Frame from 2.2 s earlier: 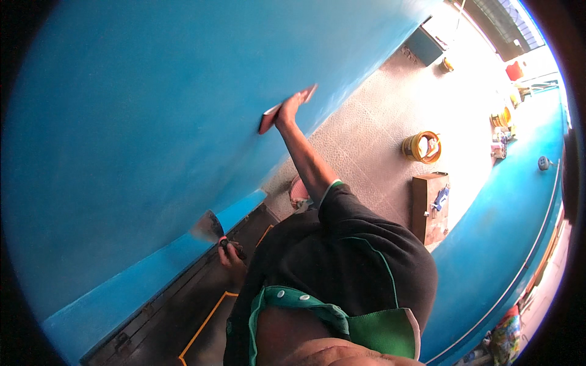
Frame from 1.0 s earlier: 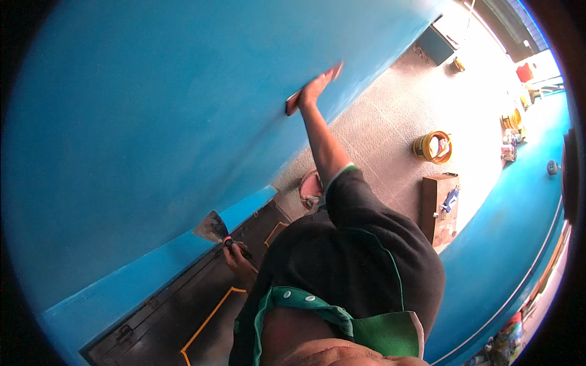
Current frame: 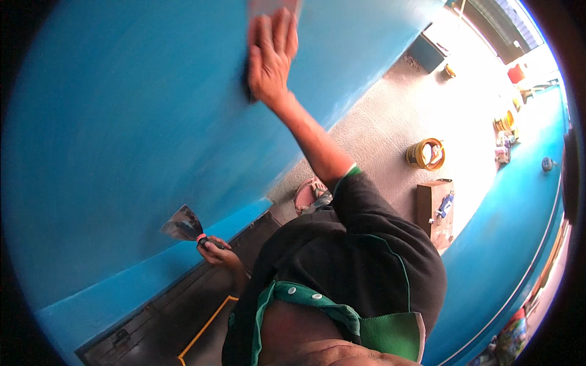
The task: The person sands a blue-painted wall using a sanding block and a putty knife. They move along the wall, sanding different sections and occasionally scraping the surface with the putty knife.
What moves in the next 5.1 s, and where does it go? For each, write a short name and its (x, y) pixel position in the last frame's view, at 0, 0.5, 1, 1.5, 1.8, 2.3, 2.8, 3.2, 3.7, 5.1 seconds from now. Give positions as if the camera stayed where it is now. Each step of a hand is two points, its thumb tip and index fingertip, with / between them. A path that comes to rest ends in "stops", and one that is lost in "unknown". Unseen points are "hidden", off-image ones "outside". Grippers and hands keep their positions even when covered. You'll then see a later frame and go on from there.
reddish-brown sanding pad: (273, 27) (282, 104) (284, 123) (297, 100) (274, 74) (284, 115) (318, 88) outside outside (312, 57)
putty knife: (190, 230) (195, 211) (203, 191) (213, 193) (211, 196) (211, 193) stops
left hand: (204, 241)/(203, 236) (206, 229)/(208, 224) (215, 207)/(219, 205) (222, 208)/(226, 205) (221, 211)/(226, 208) (220, 209)/(224, 207) (221, 209)/(226, 207) (220, 207)/(224, 201) (221, 204)/(223, 198) (219, 208)/(224, 204)
right hand: (270, 43)/(285, 16) (285, 94)/(299, 81) (297, 103)/(309, 98) (303, 86)/(317, 77) (261, 91)/(274, 67) (287, 104)/(301, 94) (328, 70)/(338, 65) outside (221, 43)/(207, 15) (295, 52)/(310, 37)

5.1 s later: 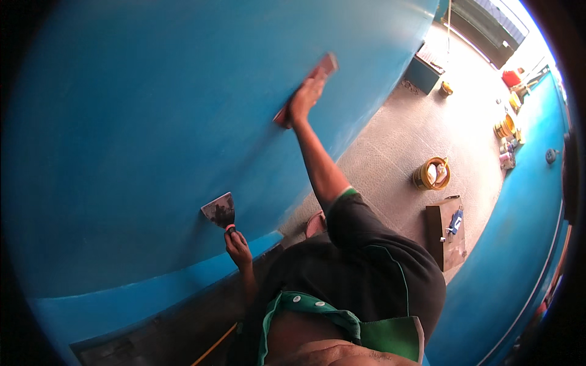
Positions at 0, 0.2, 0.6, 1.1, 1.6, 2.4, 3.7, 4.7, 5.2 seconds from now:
reddish-brown sanding pad: (306, 90) (298, 107) (320, 102) (313, 80) (298, 111) (274, 155) (299, 102) (291, 148) (291, 90)
putty knife: (223, 216) (223, 214) (222, 216) (223, 218) (223, 219) (218, 227) (225, 215) stops
right hand: (291, 86)/(302, 71) (299, 98)/(313, 88) (322, 90)/(332, 86) (305, 81)/(318, 66) (301, 99)/(314, 89) (298, 127)/(310, 122) (292, 102)/(307, 89) (300, 123)/(308, 119) (279, 96)/(291, 79)

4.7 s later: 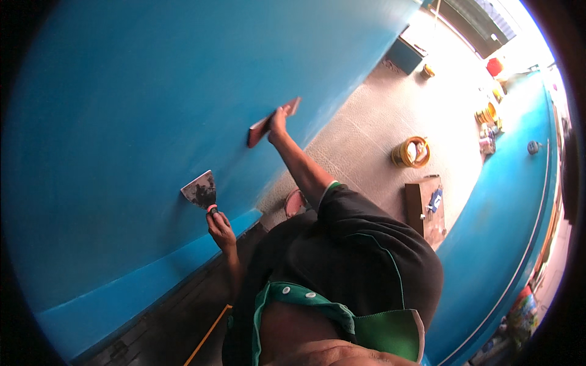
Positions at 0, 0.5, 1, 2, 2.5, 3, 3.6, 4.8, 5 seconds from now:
reddish-brown sanding pad: (272, 122) (276, 60) (228, 32) (245, 48) (269, 70) (303, 7) (211, 98) (61, 42) (77, 206)
putty knife: (204, 195) (200, 197) (197, 194) (203, 195) (205, 195) (208, 191) (208, 193) (185, 210) (196, 228)
left hand: (214, 214)/(219, 211) (211, 213)/(217, 211) (209, 210)/(211, 201) (212, 214)/(219, 212) (214, 212)/(220, 212) (215, 210)/(222, 211) (216, 211)/(222, 208) (202, 228)/(211, 221) (213, 236)/(220, 228)
right hand: (282, 96)/(290, 92) (263, 67)/(277, 48) (216, 69)/(218, 44) (240, 20)/outside (267, 62)/(281, 47) outside (217, 125)/(206, 107) unknown

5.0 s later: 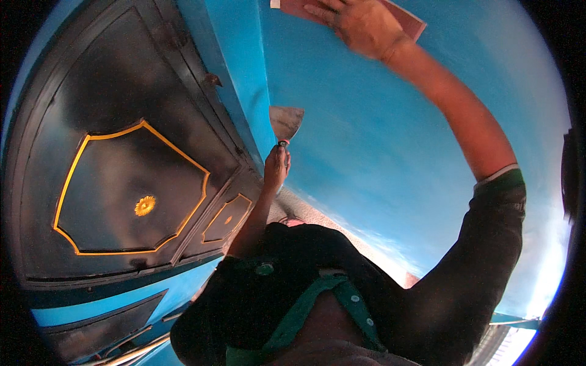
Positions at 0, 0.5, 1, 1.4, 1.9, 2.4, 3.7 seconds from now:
reddish-brown sanding pad: (348, 14) (300, 23) (284, 43) (273, 25) (282, 82) (277, 18) (287, 6)
putty knife: (285, 128) (257, 154) (255, 156) (269, 159) (255, 169) (266, 166) (264, 167)
left hand: (278, 147)/(285, 153) (258, 170)/(266, 178) (256, 172)/(263, 179) (266, 176)/(272, 185) (254, 186)/(262, 190) (265, 187)/(265, 188) (259, 186)/(262, 191)
right hand: (331, 17)/outside (282, 20)/outside (284, 28)/(268, 6) outside (292, 100)/(278, 78) (280, 23)/outside outside

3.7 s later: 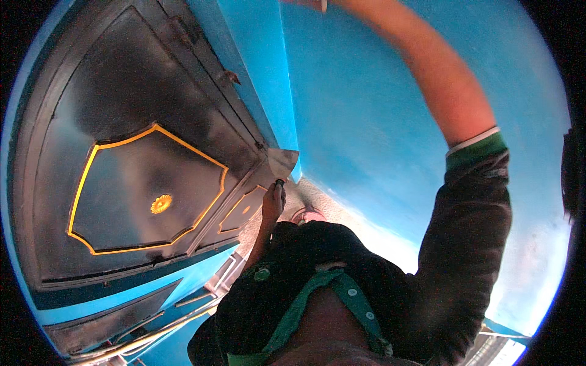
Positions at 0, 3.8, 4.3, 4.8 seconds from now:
reddish-brown sanding pad: (308, 4) hidden (306, 62) hidden
putty knife: (282, 167) (293, 178) (285, 176) (287, 181)
left hand: (277, 187)/(280, 191) (283, 198)/(281, 196) (278, 190)/(281, 197) (283, 199)/(281, 204)

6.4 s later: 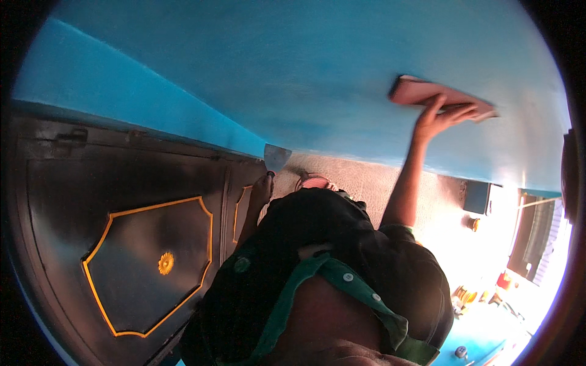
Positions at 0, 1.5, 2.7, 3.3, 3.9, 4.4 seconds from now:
reddish-brown sanding pad: (440, 97) (436, 110) (461, 115) (432, 85) (264, 58) (199, 55)
putty knife: (275, 161) hidden (263, 153) (259, 164) (255, 162) (249, 171)
right hand: (433, 94)/(470, 105) (444, 101)/(463, 120) (449, 94)/(478, 111) (394, 71)/(447, 69) (273, 88)/(251, 67) (215, 83)/(187, 67)

